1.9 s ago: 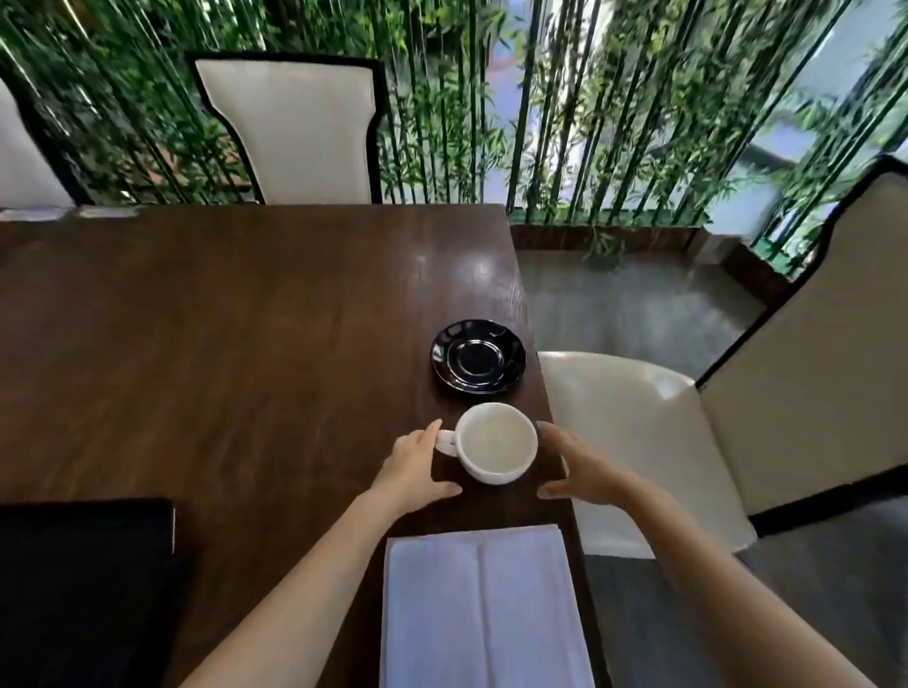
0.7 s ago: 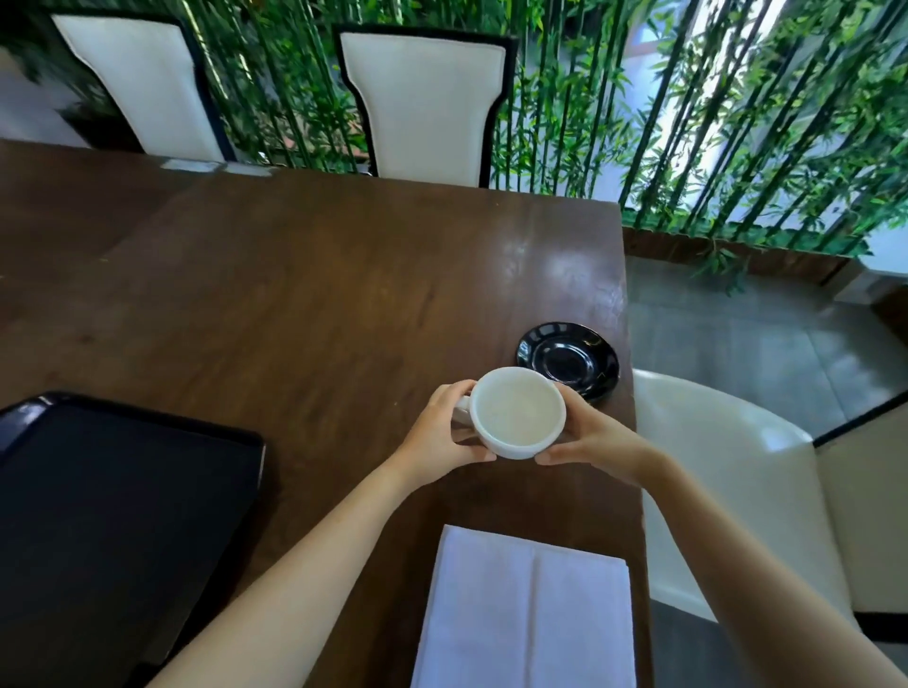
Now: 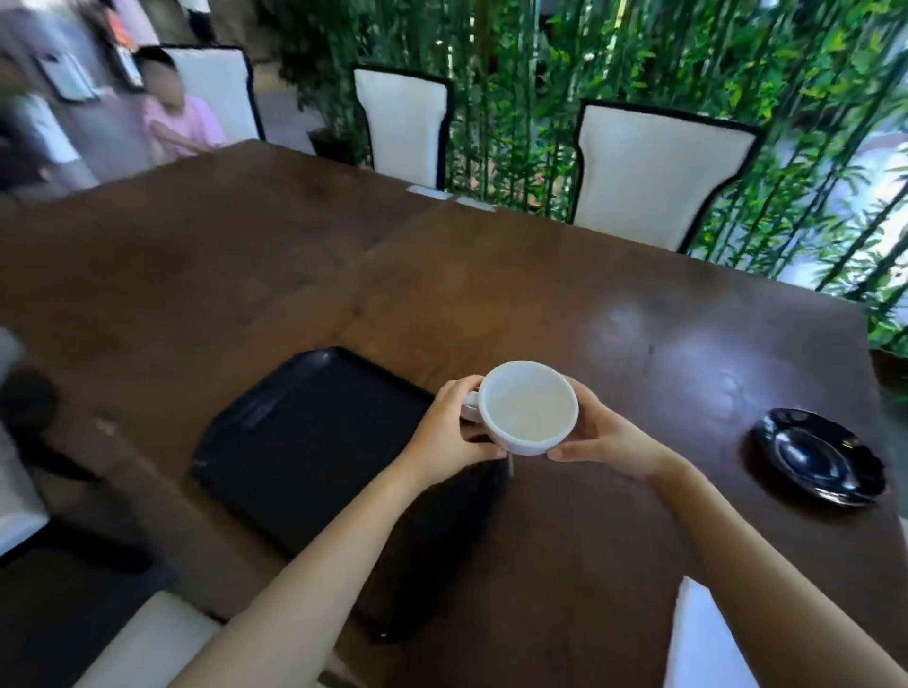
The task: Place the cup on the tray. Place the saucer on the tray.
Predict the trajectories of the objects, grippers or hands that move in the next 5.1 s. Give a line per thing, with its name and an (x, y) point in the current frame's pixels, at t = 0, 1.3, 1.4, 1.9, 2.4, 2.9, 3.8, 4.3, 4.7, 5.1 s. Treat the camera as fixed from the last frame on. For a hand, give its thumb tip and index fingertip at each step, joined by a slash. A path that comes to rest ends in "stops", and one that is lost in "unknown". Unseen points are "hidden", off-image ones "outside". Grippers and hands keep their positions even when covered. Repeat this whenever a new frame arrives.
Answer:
white cup: (528, 407) (354, 378) stops
left hand: (503, 450)/(491, 385) (347, 412)/(326, 370) (348, 410)/(325, 369) (349, 407)/(324, 364) (321, 420)/(300, 378) (362, 410)/(365, 387) (770, 455)/(741, 429) (795, 454)/(773, 429) (775, 429)/(760, 410) (763, 428)/(769, 410)
right hand: (544, 459)/(537, 380) (365, 409)/(361, 362) (366, 409)/(363, 363) (368, 403)/(362, 359) (396, 412)/(404, 369) (481, 416)/(475, 370) (906, 528)/(882, 478) outside/(901, 513) (875, 495)/(875, 481) (844, 475)/(856, 442)

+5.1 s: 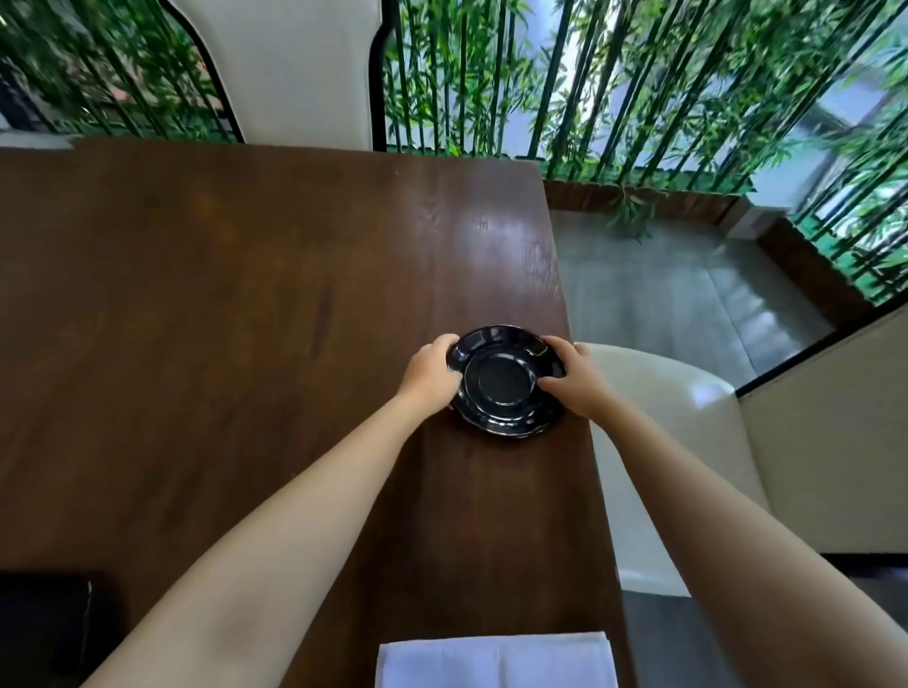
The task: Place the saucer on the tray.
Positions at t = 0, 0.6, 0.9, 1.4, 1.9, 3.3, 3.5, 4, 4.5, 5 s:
black saucer: (504, 380) (504, 385) (504, 382) (475, 323) (171, 437) outside outside outside outside outside
left hand: (454, 370)/(459, 341) (449, 377)/(454, 342) (439, 374)/(456, 335) (371, 331)/(399, 258) outside outside outside outside outside outside
right hand: (539, 384)/(544, 338) (549, 390)/(540, 346) (555, 388)/(540, 340) (568, 328)/(528, 261) (314, 415)/(232, 323) outside outside outside outside outside

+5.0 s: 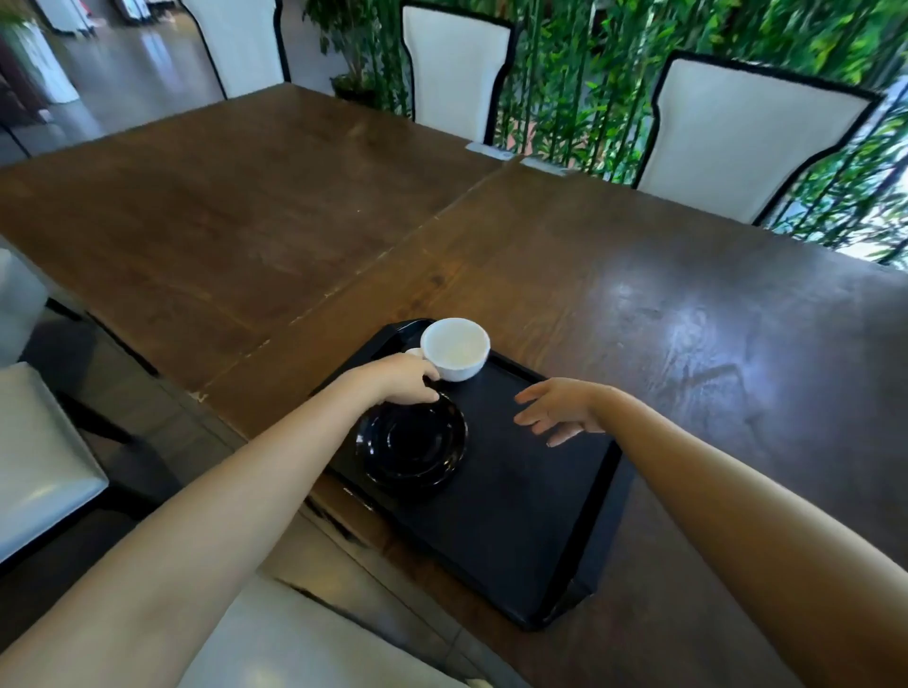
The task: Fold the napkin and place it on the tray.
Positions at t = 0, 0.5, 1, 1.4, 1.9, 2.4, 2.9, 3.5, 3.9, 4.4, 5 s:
white cloth napkin: outside outside outside outside outside outside outside outside outside outside (885, 642)
left hand: (435, 392)/(438, 374) (641, 409)/(636, 391) outside/(892, 513) outside outside outside outside outside outside (852, 616)/(857, 623) (808, 547)/(800, 543)
right hand: (521, 423)/(516, 399) (726, 455)/(706, 429) outside outside outside outside outside outside outside outside outside

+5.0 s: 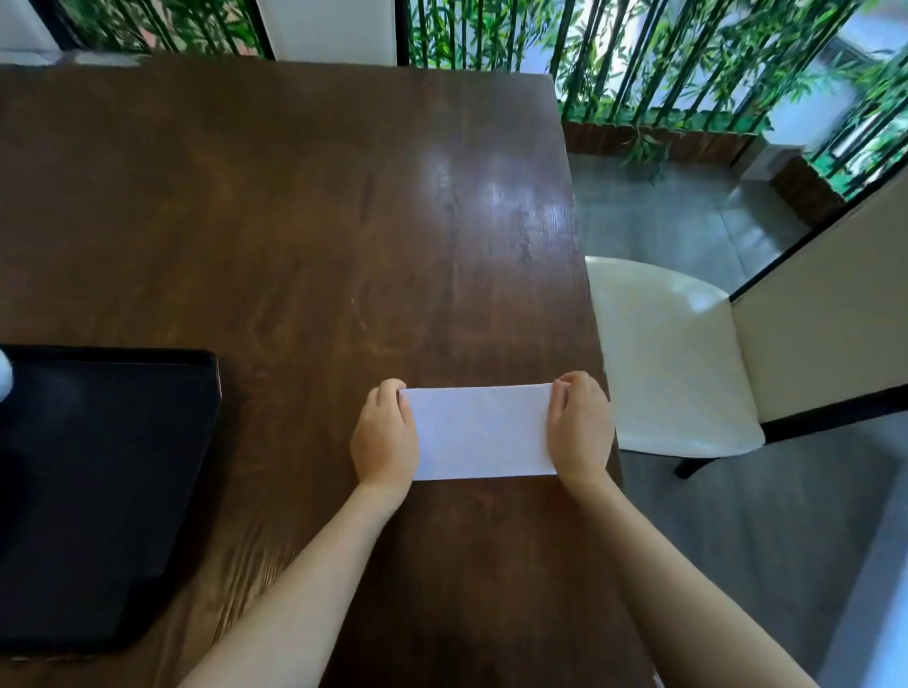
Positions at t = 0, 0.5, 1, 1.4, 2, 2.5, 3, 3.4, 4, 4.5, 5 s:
white cloth napkin: (481, 431) (489, 431) (482, 433) (481, 433) (479, 433) (480, 442) (509, 439) (490, 406) (477, 288) (469, 434) (469, 467)
left hand: (394, 392)/(399, 388) (458, 414)/(447, 374) (452, 417)/(435, 376) (450, 420)/(422, 377) (393, 403)/(364, 369) (403, 430)/(381, 414) (441, 395)/(448, 387) (469, 338)/(485, 324) (430, 240)/(434, 239) (442, 510)/(445, 496) (443, 555)/(446, 546)
right hand: (566, 382)/(561, 389) (467, 412)/(460, 376) (495, 418)/(501, 375) (518, 419)/(526, 375) (534, 415)/(526, 377) (543, 425)/(537, 391) (492, 385)/(480, 335) (504, 309)/(492, 309) (525, 215)/(527, 216) (528, 492)/(525, 486) (521, 552)/(515, 548)

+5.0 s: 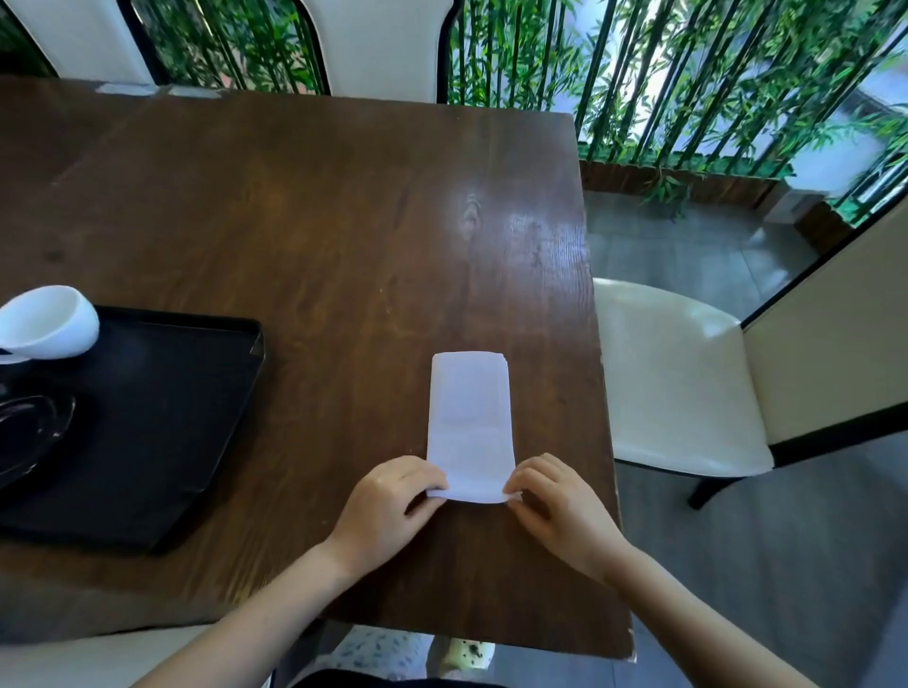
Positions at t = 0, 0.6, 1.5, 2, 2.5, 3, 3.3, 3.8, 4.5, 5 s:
white cloth napkin: (471, 426) (472, 385) (467, 390) stops
left hand: (442, 497)/(445, 489) (442, 348)/(448, 341) (430, 352)/(437, 353) (457, 375)/(450, 342) (456, 378)/(445, 342) (460, 381)/(450, 342) (411, 368)/(400, 339) (418, 414)/(415, 402) (420, 403)/(420, 407) (397, 407)/(396, 398)
right hand: (511, 499)/(506, 496) (506, 352)/(501, 351) (490, 349)/(494, 325) (469, 380)/(478, 342) (484, 385)/(485, 344) (484, 387)/(487, 345) (479, 391)/(491, 350) (480, 393)/(499, 354) (481, 393)/(500, 354) (480, 386)/(496, 349)

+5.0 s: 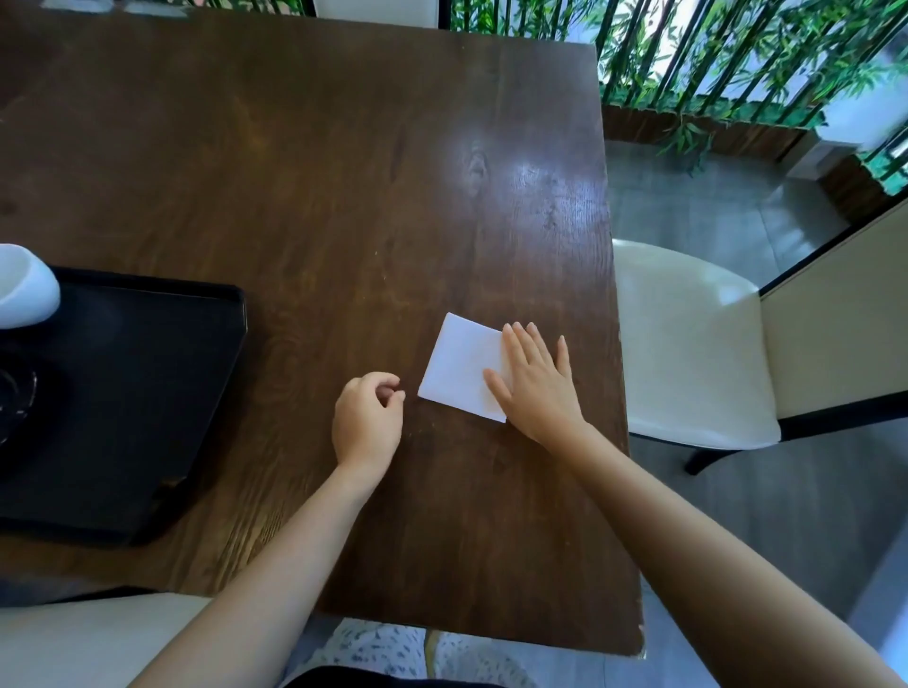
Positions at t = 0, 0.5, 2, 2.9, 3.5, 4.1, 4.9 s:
white cloth napkin: (471, 367) (470, 372) (471, 370) (478, 377) (443, 278) (133, 346) (125, 391)
left hand: (395, 386)/(394, 376) (423, 386)/(418, 386) (393, 384)/(392, 375) (451, 396)/(416, 378) (413, 283)/(407, 268) (67, 382)/(86, 369) (71, 439)/(56, 406)
right hand: (486, 364)/(504, 322) (454, 362)/(432, 331) (466, 334)/(449, 301) (492, 340)/(500, 343) (468, 240)/(462, 259) (134, 297)/(150, 296) (145, 325)/(153, 306)

